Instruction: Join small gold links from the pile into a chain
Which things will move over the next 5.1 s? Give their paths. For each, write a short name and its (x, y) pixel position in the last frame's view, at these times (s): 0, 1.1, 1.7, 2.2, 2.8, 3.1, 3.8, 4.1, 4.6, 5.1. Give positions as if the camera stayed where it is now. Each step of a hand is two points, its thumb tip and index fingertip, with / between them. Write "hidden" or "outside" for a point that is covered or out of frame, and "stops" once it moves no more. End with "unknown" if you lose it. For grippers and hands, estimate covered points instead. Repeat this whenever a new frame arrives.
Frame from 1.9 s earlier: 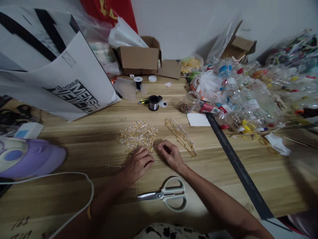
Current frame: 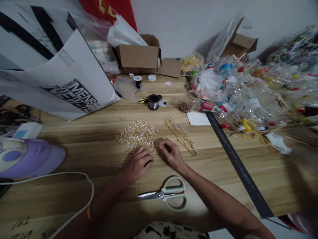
right hand: (160, 146)/(160, 149) (159, 147)/(160, 149) (159, 147)/(159, 150) (159, 149)/(159, 150) (159, 148)/(159, 151) (158, 148)/(158, 151) (155, 155)/(154, 156) (154, 159)/(151, 160) stops

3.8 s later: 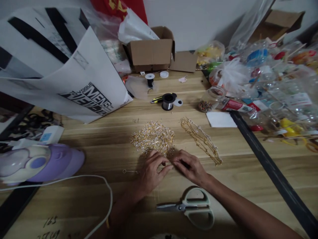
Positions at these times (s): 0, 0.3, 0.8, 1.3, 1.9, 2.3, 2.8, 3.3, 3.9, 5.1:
short gold chain with ring clasp: (136, 172) (136, 173) (136, 174) (136, 174) (136, 174) (137, 173) (136, 173) (136, 174) (153, 171) (153, 171)
left hand: (173, 166)/(170, 167) (172, 167)/(169, 169) (171, 167)/(170, 171) (171, 168)/(170, 172) (170, 167)/(169, 171) (170, 168)/(168, 171) (169, 167)/(169, 171) (169, 167)/(170, 170) (147, 149)/(148, 151) (147, 150)/(147, 153)

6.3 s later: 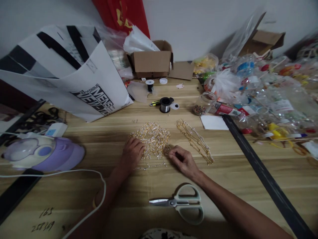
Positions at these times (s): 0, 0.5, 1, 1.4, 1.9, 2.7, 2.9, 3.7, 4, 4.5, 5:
small gold link: hidden (144, 144) (147, 146) (158, 153) (158, 154) (161, 155) (161, 155) (162, 155) (162, 157) (165, 158) (165, 158)
left hand: (145, 146)/(146, 149) (144, 144)/(144, 145) (146, 144)/(146, 145) (160, 155)/(157, 156) (160, 156)/(158, 157) (161, 158)/(160, 157) (161, 158)/(160, 157) (162, 159)/(161, 157) (162, 159)/(162, 159) stops
right hand: (170, 155)/(171, 159) (170, 155)/(170, 159) (170, 155)/(170, 159) (171, 157)/(170, 160) (170, 157)/(170, 160) (170, 157)/(170, 160) (170, 157)/(170, 160) (170, 157)/(170, 160) (170, 157)/(170, 160) (170, 161)/(168, 163) (169, 161)/(167, 163)

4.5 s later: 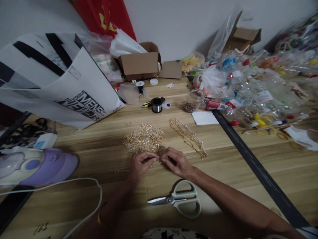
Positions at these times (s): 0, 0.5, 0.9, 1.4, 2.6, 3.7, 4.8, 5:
right hand: (164, 160)/(162, 162) (163, 160)/(161, 162) (163, 160)/(161, 162) (163, 161)/(162, 162) (161, 164)/(161, 162) (160, 165)/(161, 161) (161, 162)/(161, 162) (162, 161)/(160, 163)

